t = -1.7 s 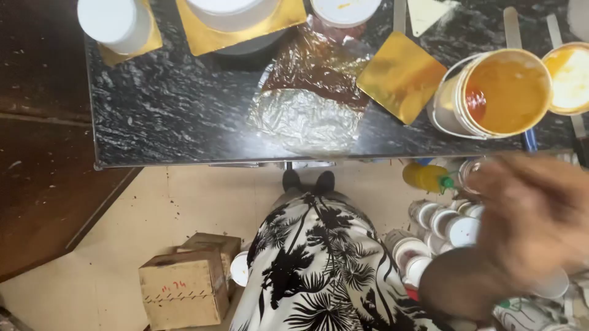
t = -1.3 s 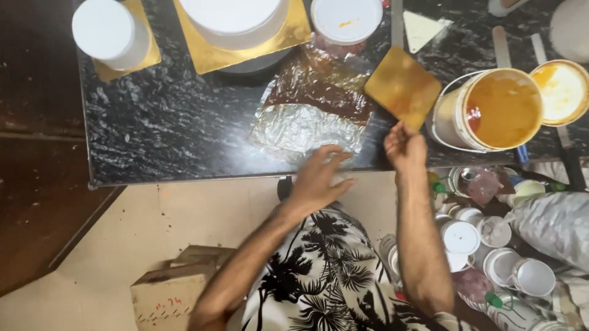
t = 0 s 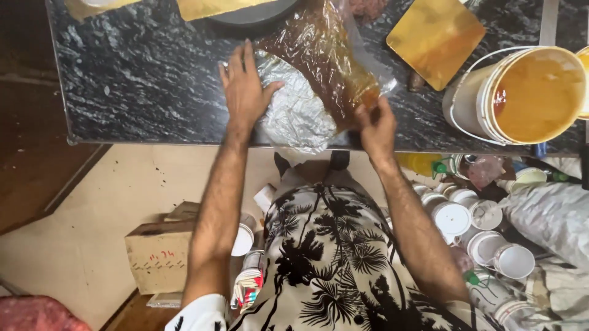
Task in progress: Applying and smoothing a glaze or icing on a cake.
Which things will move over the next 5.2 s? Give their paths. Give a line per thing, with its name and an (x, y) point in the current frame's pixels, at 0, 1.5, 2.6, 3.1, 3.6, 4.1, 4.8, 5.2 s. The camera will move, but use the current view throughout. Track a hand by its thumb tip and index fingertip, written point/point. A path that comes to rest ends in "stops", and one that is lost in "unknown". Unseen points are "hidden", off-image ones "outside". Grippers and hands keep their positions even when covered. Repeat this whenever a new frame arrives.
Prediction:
clear plastic glaze bag: (311, 81) (503, 155) (487, 129) (491, 135) (499, 136) (513, 161) (520, 171) (509, 165)
left hand: (281, 80)/(249, 44) (514, 229)/(540, 203) (525, 228)/(528, 228) (531, 236)/(526, 233) (502, 225)/(502, 220) (506, 243)/(496, 241) (517, 249)/(496, 242) (518, 250)/(503, 242)
right hand: (360, 107)/(362, 100) (516, 178)/(544, 142) (480, 154)/(466, 125) (486, 130)/(491, 125) (502, 137)/(506, 145) (499, 124)/(497, 127) (530, 162)/(544, 168) (496, 119)/(510, 126)

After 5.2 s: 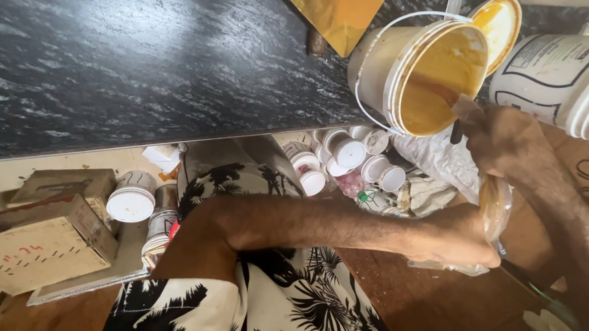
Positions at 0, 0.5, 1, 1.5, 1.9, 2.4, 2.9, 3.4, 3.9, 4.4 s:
clear plastic glaze bag: (493, 191) (495, 193) (479, 204) (477, 234) (470, 200) (303, 165) (244, 128) (235, 111) (188, 81) (201, 76)
small gold square cake board: (337, 14) (337, 14) (337, 14) (337, 14) (337, 14) (337, 14) (337, 14) (337, 14) (353, 5) (294, 165)
left hand: (491, 263)/(477, 253) (494, 257)/(474, 256) (474, 274)/(460, 271) (484, 268)/(469, 265) (466, 278)/(457, 244) (275, 195)/(277, 175) (186, 121)/(185, 119) (173, 82)/(161, 82) (190, 124)/(141, 99) (215, 133)/(168, 99)
right hand: (472, 131)/(481, 138) (470, 131)/(470, 123) (463, 123)/(449, 135) (469, 149)/(480, 158) (470, 190)/(499, 161) (342, 155)/(340, 156) (314, 95)/(319, 96) (293, 71)/(295, 77) (308, 33)/outside (325, 148)/(318, 138)

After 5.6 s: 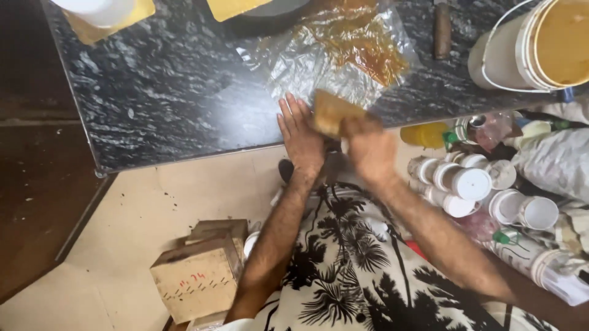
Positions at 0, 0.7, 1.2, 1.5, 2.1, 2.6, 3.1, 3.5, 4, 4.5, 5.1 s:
clear plastic glaze bag: (327, 55) (301, 75) (295, 79) (298, 83) (288, 77) (280, 78) (295, 86) (313, 84) (314, 82) (321, 85) (331, 77)
small gold square cake board: (339, 115) (339, 121) (340, 124) (324, 126) (281, 137) (253, 134) (272, 133) (247, 89) (242, 89) (270, 95) (293, 77)
left hand: (329, 130)/(295, 97) (328, 151)/(299, 106) (325, 159)/(302, 116) (314, 149)/(302, 124) (296, 161)/(285, 146) (298, 164)/(283, 145) (294, 156)/(266, 129) (289, 160)/(267, 139) (290, 154)/(269, 135) (277, 145)/(261, 129) (278, 148)/(260, 127)
right hand: (354, 122)/(351, 114) (355, 138)/(344, 126) (353, 124)/(346, 119) (343, 130)/(328, 119) (293, 148)/(281, 139) (259, 142)/(250, 132) (282, 156)/(272, 143) (245, 124)/(242, 99) (256, 109)/(257, 97) (264, 117)/(267, 100) (284, 104)/(287, 86)

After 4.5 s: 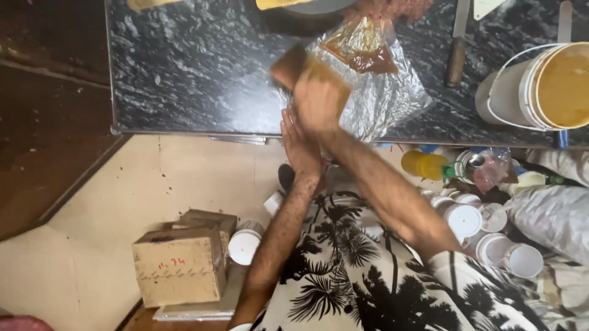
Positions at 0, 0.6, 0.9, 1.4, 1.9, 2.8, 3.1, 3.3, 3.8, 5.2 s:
clear plastic glaze bag: (364, 78) (373, 74) (326, 82) (292, 88) (286, 89) (305, 91) (312, 90) (300, 102) (294, 122) outside
small gold square cake board: (310, 78) (338, 65) (312, 119) (360, 125) (335, 120) (305, 84) (309, 89) (399, 67) (395, 60) (395, 60)
left hand: (306, 128)/(295, 109) (304, 133)/(293, 108) (303, 146)/(267, 94) (323, 153)/(295, 105) (317, 133)/(292, 107) (336, 149)/(319, 118) (269, 161)/(268, 136) (333, 162)/(296, 126) (300, 95)/(275, 53) outside
right hand: (301, 98)/(308, 81) (325, 88)/(332, 71) (334, 133)/(322, 119) (388, 148)/(374, 139) (341, 140)/(331, 124) (302, 91)/(306, 86) (320, 102)/(323, 93) (386, 108)/(383, 84) (331, 120)/(355, 99) outside

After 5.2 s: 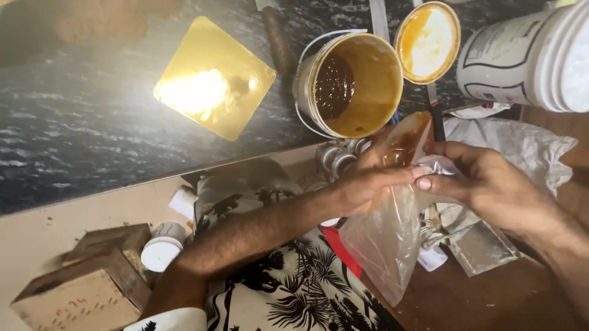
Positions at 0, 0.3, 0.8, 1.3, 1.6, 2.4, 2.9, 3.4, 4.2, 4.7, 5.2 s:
clear plastic glaze bag: (396, 202) (415, 185) (461, 193) (431, 196) (399, 188) (368, 181) (367, 197) (362, 193) (375, 207) (367, 214) (368, 216)
left hand: (415, 171)/(415, 123) (406, 149)/(408, 114) (407, 135)/(408, 101) (414, 148)/(423, 97) (387, 157)/(382, 117) (381, 171)/(384, 178) (392, 186)/(391, 192) (378, 186)/(385, 192) (381, 200)/(384, 202) (387, 210)/(389, 217) (384, 222)/(388, 221)
right hand: (430, 183)/(425, 155) (480, 202)/(476, 146) (498, 236)/(528, 232) (436, 200)/(437, 176) (407, 167)/(406, 141) (354, 135)/(337, 146) (346, 131)/(342, 146) (340, 151)/(337, 161) (337, 125)/(351, 148) (337, 141)/(333, 139) (342, 134)/(337, 145)

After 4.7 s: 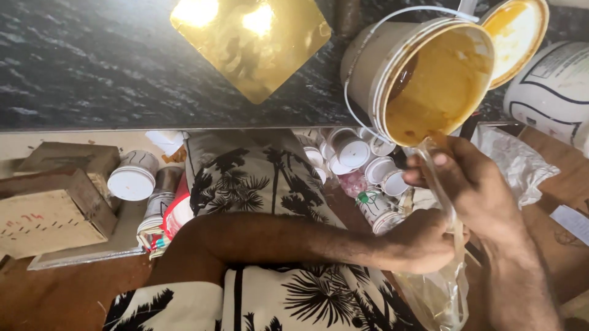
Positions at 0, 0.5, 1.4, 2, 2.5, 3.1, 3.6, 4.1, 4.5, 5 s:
clear plastic glaze bag: (444, 239) (442, 239) (428, 252) (376, 230) (422, 226) hidden hidden hidden hidden hidden
small gold square cake board: (251, 32) (251, 32) (251, 32) (251, 32) (251, 32) (251, 32) (251, 32) (251, 32) (251, 32) (296, 91)
reddish-brown cloth: outside outside outside outside outside outside outside outside outside (241, 19)
left hand: (461, 236)/(458, 241) (453, 246)/(453, 244) (432, 236)/(435, 225) (392, 219)/(401, 215) (399, 223)/(416, 213) (389, 189)/(393, 168) (380, 127)/(371, 99) (367, 112)/(347, 80) outside (261, 64)/(231, 28)
right hand: (440, 156)/(425, 147) (440, 145)/(430, 156) (446, 192)/(450, 183) (397, 229)/(394, 219) (429, 237)/(421, 216) (497, 167)/(501, 167) (492, 93)/(487, 95) (439, 118)/(458, 111) (413, 182)/(408, 178) (317, 138)/(363, 99)

